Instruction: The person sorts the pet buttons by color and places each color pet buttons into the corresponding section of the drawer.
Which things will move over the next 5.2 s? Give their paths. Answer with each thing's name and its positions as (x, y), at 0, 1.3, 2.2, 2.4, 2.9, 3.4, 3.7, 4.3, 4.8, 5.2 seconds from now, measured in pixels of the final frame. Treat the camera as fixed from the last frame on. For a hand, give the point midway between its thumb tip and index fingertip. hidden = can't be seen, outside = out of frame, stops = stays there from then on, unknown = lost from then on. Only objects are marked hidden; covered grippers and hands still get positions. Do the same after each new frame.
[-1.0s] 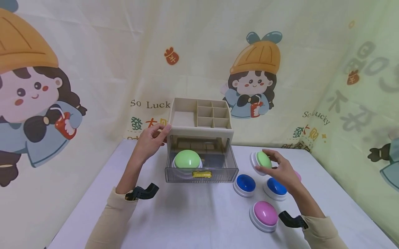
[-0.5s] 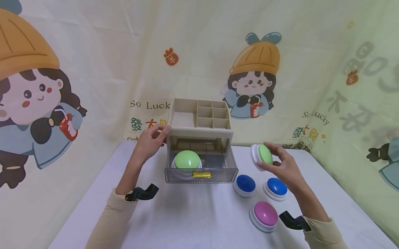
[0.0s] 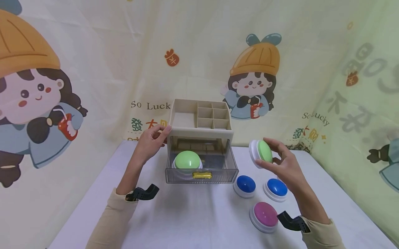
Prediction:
green pet button with white base: (262, 154) (251, 149) (227, 152) (225, 149) (221, 149) (211, 161) stops
right hand: (262, 150) (248, 148) (227, 151) (224, 148) (218, 147) (217, 149) (221, 149) (227, 149) (224, 170) (216, 185)

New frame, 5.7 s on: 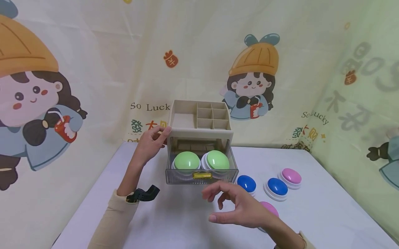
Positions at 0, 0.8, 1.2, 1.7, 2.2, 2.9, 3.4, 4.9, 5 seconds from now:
translucent drawer with gold handle: (201, 168) (202, 168) (202, 166) (201, 162) (199, 154) (197, 145) stops
right hand: (206, 205) (202, 182) (202, 178) (201, 171) (199, 160) (197, 148) (198, 146) (198, 168) (199, 167)

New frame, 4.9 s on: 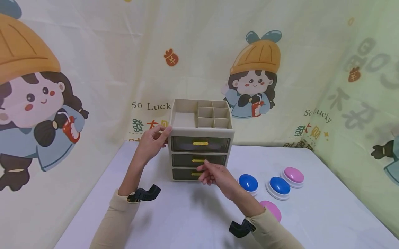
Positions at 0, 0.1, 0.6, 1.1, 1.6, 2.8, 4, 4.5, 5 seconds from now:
translucent drawer with gold handle: (199, 160) (199, 160) (199, 161) (199, 165) (200, 173) (198, 183) stops
right hand: (200, 168) (201, 167) (200, 163) (200, 169) (201, 182) (196, 208) (209, 225) (218, 215) (227, 208)

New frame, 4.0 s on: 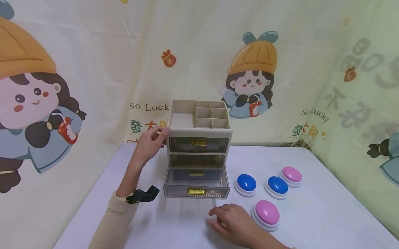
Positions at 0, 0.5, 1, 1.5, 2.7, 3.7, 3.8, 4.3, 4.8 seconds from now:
right hand: (207, 224) (216, 214) (225, 207) (230, 187) (242, 181) (246, 180) (245, 182) (244, 183) (247, 177)

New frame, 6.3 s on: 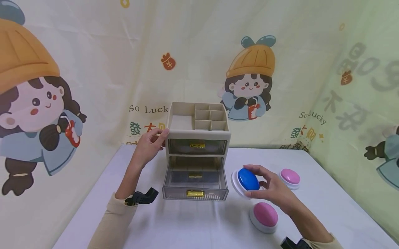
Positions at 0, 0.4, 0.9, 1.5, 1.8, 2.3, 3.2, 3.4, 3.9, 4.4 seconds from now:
blue pet button with white base: (246, 181) (245, 182) (235, 178) (223, 173) (213, 171) (203, 170) (189, 174) (186, 176) (182, 179) (183, 181)
right hand: (247, 180) (245, 181) (234, 177) (220, 172) (211, 170) (199, 170) (185, 175) (182, 175) (179, 179) (179, 174)

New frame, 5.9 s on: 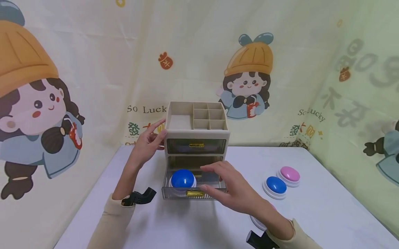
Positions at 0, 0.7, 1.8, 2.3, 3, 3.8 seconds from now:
right hand: (199, 181) (223, 176) (240, 177) (245, 176) (253, 176) (264, 174)

